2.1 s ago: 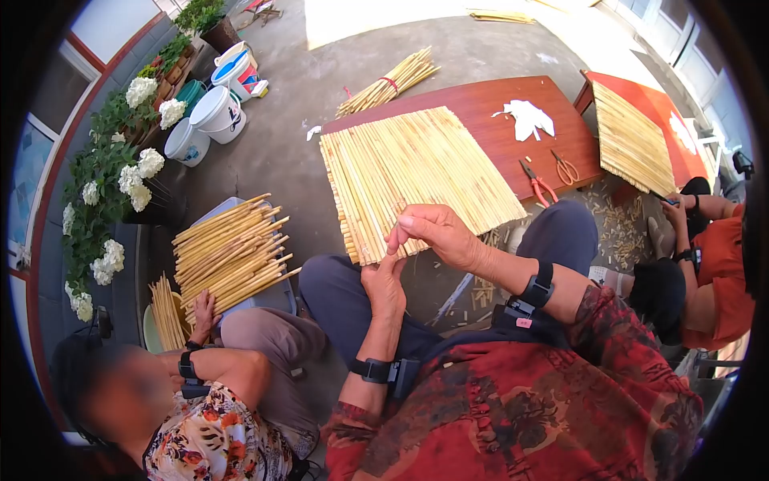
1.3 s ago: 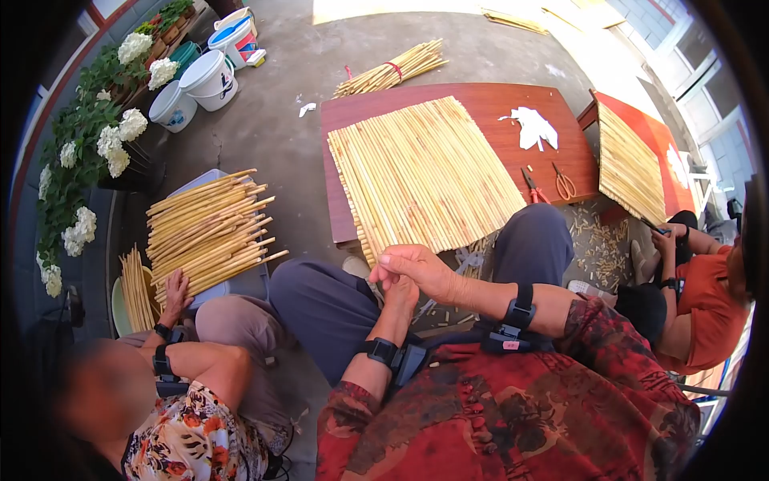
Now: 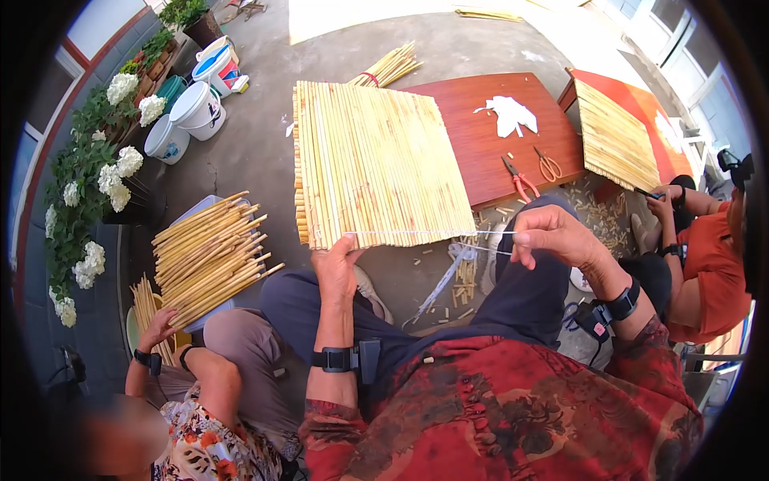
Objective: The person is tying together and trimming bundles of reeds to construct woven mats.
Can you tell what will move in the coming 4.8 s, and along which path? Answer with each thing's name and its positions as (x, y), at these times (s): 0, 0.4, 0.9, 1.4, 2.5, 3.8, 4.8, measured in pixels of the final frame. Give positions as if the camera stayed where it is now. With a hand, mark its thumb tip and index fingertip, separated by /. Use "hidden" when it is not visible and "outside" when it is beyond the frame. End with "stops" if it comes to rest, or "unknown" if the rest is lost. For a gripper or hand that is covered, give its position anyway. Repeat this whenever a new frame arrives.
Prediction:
woven reed mat: (375, 166) (371, 161) (401, 185) (405, 191) (409, 191) (387, 190) (407, 176)
needle with white string: (445, 236) (469, 235) (467, 273) (479, 297) (432, 313) (384, 298) (412, 281)
left hand: (342, 235)/(328, 217) (314, 242)/(301, 219) (340, 276)/(329, 254) (377, 304)/(361, 275) (399, 334)/(399, 333) (366, 316)/(360, 301) (412, 301)/(403, 280)
right hand: (530, 235)/(531, 253) (615, 242)/(613, 244) (607, 282)/(609, 283) (525, 265)/(529, 253) (452, 316)/(438, 304) (414, 302)/(391, 290) (458, 285)/(441, 276)

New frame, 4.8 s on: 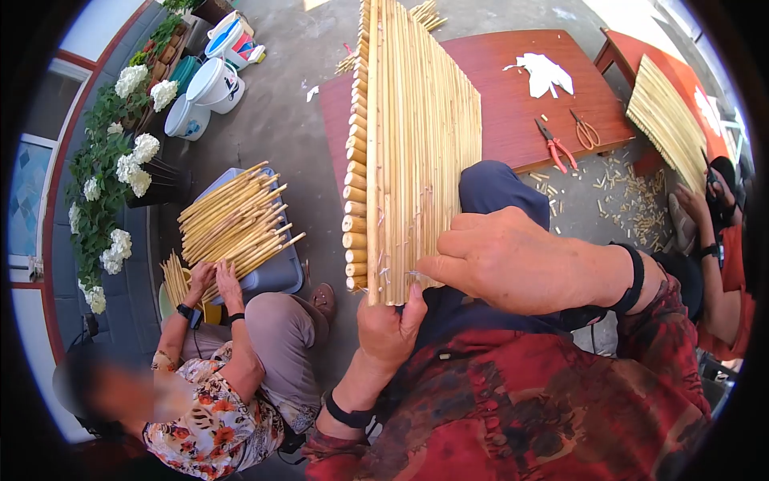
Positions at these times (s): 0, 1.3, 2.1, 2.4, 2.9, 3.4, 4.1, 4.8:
woven reed mat: (415, 150) (483, 151) (480, 157) (482, 158) (493, 159) (490, 151) (474, 124) (472, 119)
needle with white string: (415, 274) hidden hidden hidden hidden hidden (474, 261) (512, 259)
left hand: (418, 291)/(410, 267) (468, 267)/(455, 210) (459, 263)/(448, 213) (454, 262)/(446, 213) (465, 258)/(461, 214) (480, 261)/(453, 207) (449, 266)/(443, 245) (457, 262)/(455, 255)
right hand: (467, 282)/(448, 271) (529, 277)/(514, 260) (513, 273)/(499, 258) (517, 272)/(501, 255) (512, 276)/(491, 250) (502, 258)/(499, 241) (489, 272)/(492, 261) (525, 229)/(527, 211)

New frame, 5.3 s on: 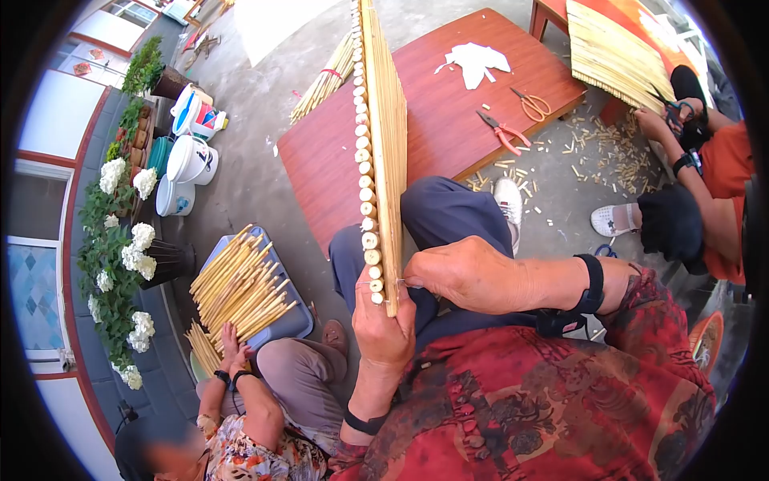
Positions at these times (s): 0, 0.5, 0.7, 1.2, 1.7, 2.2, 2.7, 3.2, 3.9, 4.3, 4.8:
woven reed mat: (382, 150) (368, 148) (372, 148) (328, 172) (329, 163) (336, 170) (336, 170) (336, 170) (336, 170) (334, 174) (327, 175)
needle with white string: (404, 283) (424, 278) (419, 281) (426, 291) (423, 290) (424, 335) (435, 316) (441, 300) (368, 267) (355, 273) (354, 272)
left hand: (393, 285)/(394, 278) (390, 288)/(380, 271) (389, 283)/(382, 269) (351, 278)/(348, 263) (361, 285)/(347, 274) (376, 331)/(414, 302) (435, 312)/(438, 291) (427, 301)/(424, 286) (373, 323)/(341, 304) (355, 285)/(357, 280) (348, 294)/(343, 278)
right hand: (423, 286)/(428, 279) (455, 292)/(464, 282) (462, 249)/(466, 273) (484, 293)/(493, 298) (454, 250)/(454, 264) (446, 361)/(453, 350) (473, 354)/(481, 344) (462, 293)/(463, 277) (392, 273)/(384, 263) (377, 276)/(363, 267) (375, 275)/(363, 268)

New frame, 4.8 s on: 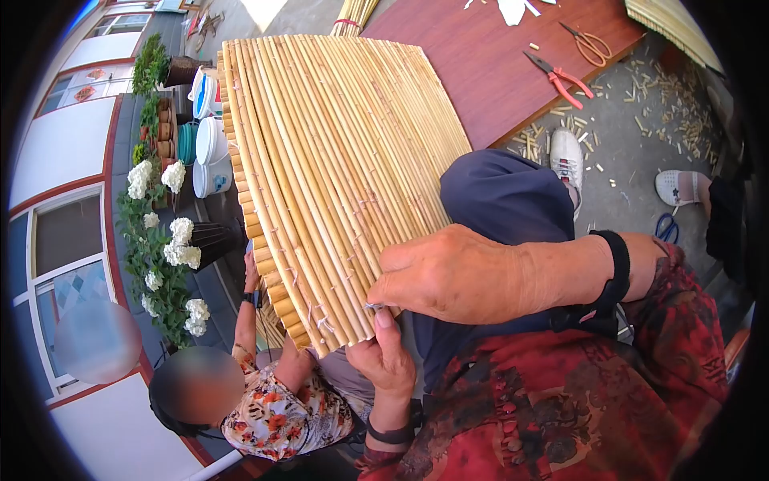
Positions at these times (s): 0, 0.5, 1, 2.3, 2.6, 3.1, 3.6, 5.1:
woven reed mat: (336, 174) (340, 171) (419, 144) (442, 147) (432, 145) (446, 148) (449, 156) (437, 138)
needle with white string: (375, 305) (378, 305) (494, 310) hidden hidden hidden hidden hidden
left hand: (376, 314)/(372, 291) (384, 313)/(372, 287) (482, 290)/(428, 255) (451, 273)/(414, 245) (438, 270)/(405, 239) (442, 274)/(410, 240) (442, 278)/(413, 244) (451, 269)/(412, 236)
right hand: (401, 307)/(387, 297) (410, 309)/(405, 303) (491, 289)/(474, 281) (515, 279)/(492, 258) (509, 279)/(493, 268) (519, 269)/(500, 268) (501, 278)/(470, 269) (463, 275)/(448, 247)

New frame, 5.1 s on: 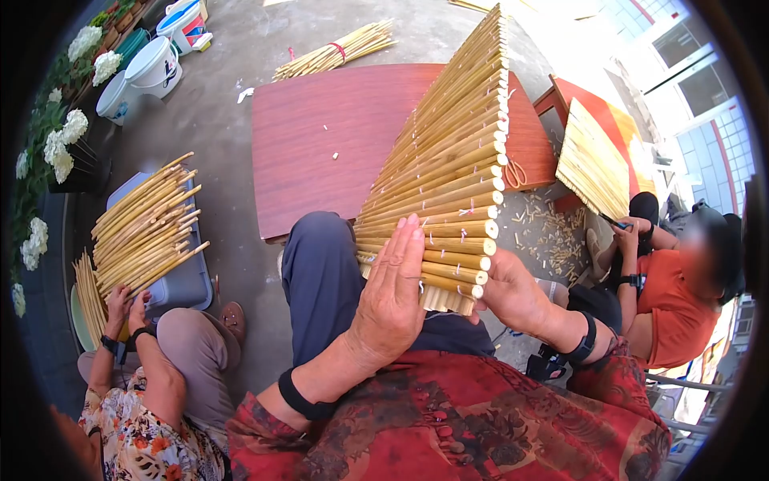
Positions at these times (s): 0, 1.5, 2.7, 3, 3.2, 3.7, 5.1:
woven reed mat: (447, 174) (372, 147) (363, 144) stops
red-handled pliers: hidden hidden (478, 178) (471, 186) (476, 181) (412, 255) (391, 245)
left hand: (418, 278)/(423, 232) (350, 267)/(352, 257) (363, 244)/(364, 239) (368, 246)/(371, 242) (369, 249)/(372, 246) (407, 269)/(412, 268) (399, 260)/(406, 257)
right hand: (458, 272)/(434, 254) (401, 200)/(392, 186) (484, 185)/(491, 180) (482, 188)/(489, 190) (482, 188)/(486, 187) (420, 259)/(424, 252) (405, 264)/(404, 242)

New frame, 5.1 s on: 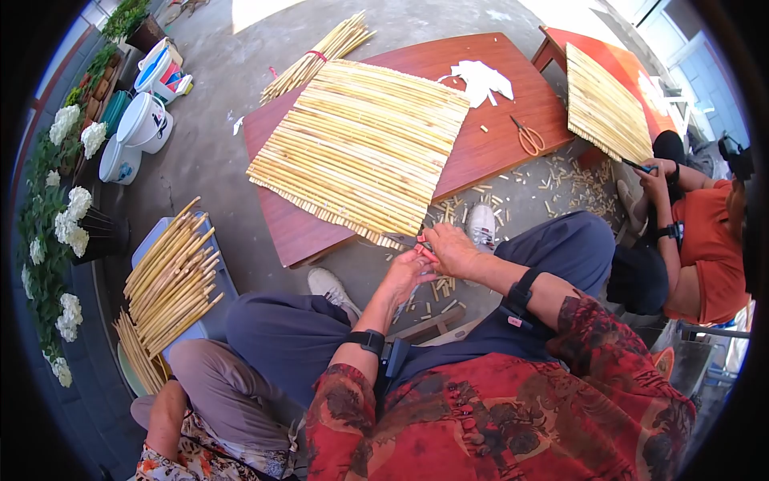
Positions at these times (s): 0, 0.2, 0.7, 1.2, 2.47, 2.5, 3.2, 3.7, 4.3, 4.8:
woven reed mat: (364, 147) (364, 147) (364, 148) (363, 150) (359, 145) (359, 145) (359, 145) (337, 147) (312, 164) (325, 134)
needle with white string: hidden hidden hidden hidden (391, 207) (391, 207) (397, 181) (402, 206) (411, 248) (349, 272)
red-handled pliers: (415, 245) (414, 243) (416, 242) (429, 236) (495, 134) (493, 134) (497, 141) stops
left hand: (426, 259)/(434, 255) (412, 262)/(418, 263) (380, 225)/(385, 230) (356, 219)/(381, 220) (407, 249)/(409, 252) (408, 247)/(411, 250) (394, 235)/(398, 236) (371, 236)/(364, 226) (325, 269)/(316, 247) (351, 319)/(337, 295)
right hand: (433, 262)/(427, 239) (434, 257)/(428, 238) (430, 259)/(428, 241) (449, 242)/(452, 224) (491, 146)/(503, 144) (491, 146)/(503, 144) (388, 225)/(383, 219) (393, 241)/(398, 236) (494, 242)/(488, 226) (374, 311)/(385, 300)

